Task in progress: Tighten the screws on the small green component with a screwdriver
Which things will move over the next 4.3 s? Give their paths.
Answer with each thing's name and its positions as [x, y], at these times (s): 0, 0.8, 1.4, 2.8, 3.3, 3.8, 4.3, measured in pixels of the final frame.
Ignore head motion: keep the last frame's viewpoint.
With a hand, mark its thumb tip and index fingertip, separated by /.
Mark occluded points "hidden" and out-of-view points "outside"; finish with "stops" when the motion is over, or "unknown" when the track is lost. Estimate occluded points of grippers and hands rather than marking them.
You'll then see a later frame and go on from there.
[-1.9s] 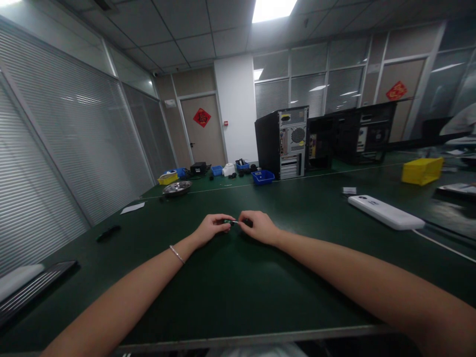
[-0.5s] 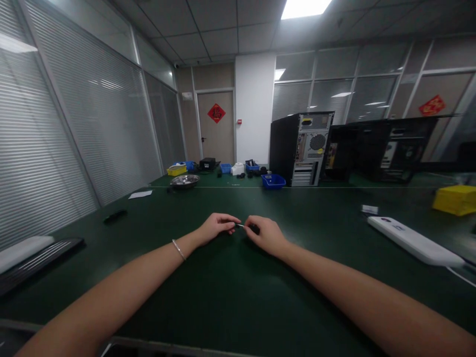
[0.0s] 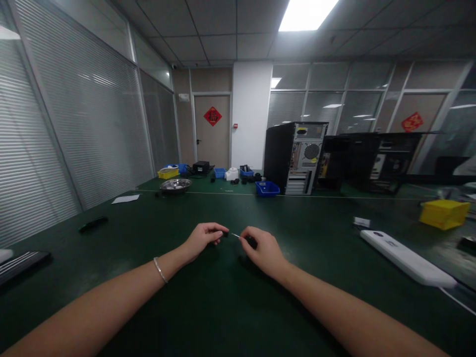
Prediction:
left hand: [222, 235]/[227, 232] [225, 241]/[227, 233] [226, 242]/[228, 234] [227, 247]/[229, 237] stops

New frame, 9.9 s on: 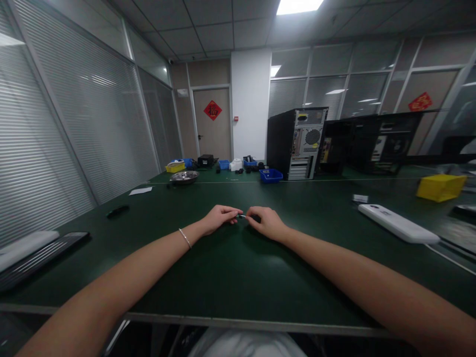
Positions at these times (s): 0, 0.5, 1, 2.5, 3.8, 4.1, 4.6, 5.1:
left hand: [238, 213]/[243, 213] [238, 214]/[243, 213] [238, 212]/[242, 212] [239, 228]/[242, 219] [241, 230]/[244, 216] [244, 232]/[244, 217] [243, 224]/[243, 211] [237, 212]/[240, 206]
right hand: [249, 219]/[247, 220] [249, 220]/[247, 221] [248, 218]/[247, 220] [246, 224]/[245, 220] [244, 223]/[244, 218] [243, 224]/[244, 218] [244, 221]/[240, 212] [246, 223]/[238, 207]

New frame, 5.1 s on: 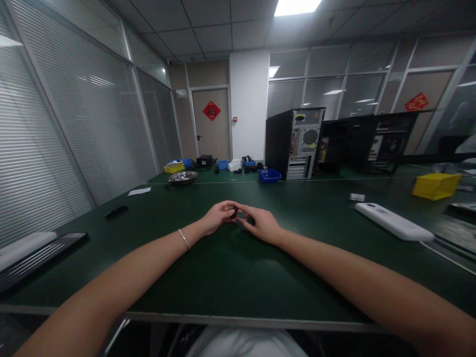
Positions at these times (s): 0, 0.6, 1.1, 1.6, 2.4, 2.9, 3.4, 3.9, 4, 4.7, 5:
small green component: [234, 211] [207, 195] [232, 207] [233, 211] [236, 213] stops
left hand: [236, 212]/[238, 205] [209, 196]/[209, 191] [231, 206]/[235, 203] [236, 216]/[239, 209] [235, 214]/[240, 211] [236, 217]/[240, 212] stops
right hand: [244, 223]/[236, 206] [244, 222]/[238, 207] [247, 214]/[245, 210] [247, 216]/[245, 217] [247, 218]/[244, 219] stops

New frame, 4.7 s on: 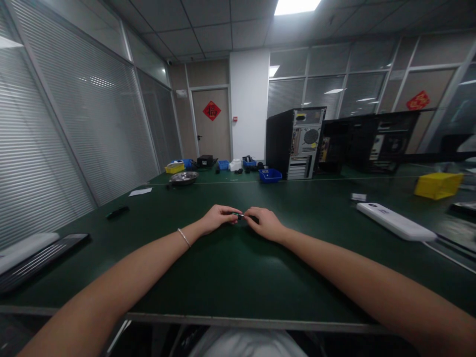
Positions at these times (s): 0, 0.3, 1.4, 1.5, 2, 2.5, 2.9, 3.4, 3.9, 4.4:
left hand: [238, 218]/[242, 213] [238, 218]/[242, 213] [238, 219]/[242, 213] [239, 219]/[243, 213] [238, 216]/[238, 209] [234, 212]/[231, 204] [235, 212]/[238, 205] [236, 213]/[242, 209] stops

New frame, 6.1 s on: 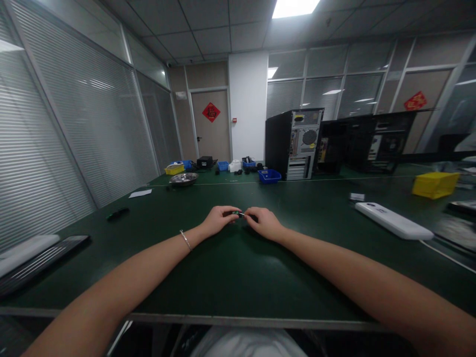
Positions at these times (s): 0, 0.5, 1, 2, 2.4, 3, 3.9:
left hand: [238, 217]/[242, 212] [238, 219]/[243, 217] [240, 221]/[245, 223] [243, 235]/[238, 223] [242, 230]/[241, 220] [240, 227]/[241, 214] [236, 209]/[239, 208]
right hand: [247, 218]/[244, 220] [248, 216]/[246, 219] [247, 217]/[246, 220] [247, 230]/[246, 224] [246, 229]/[246, 224] [246, 220]/[243, 214] [245, 220]/[242, 208]

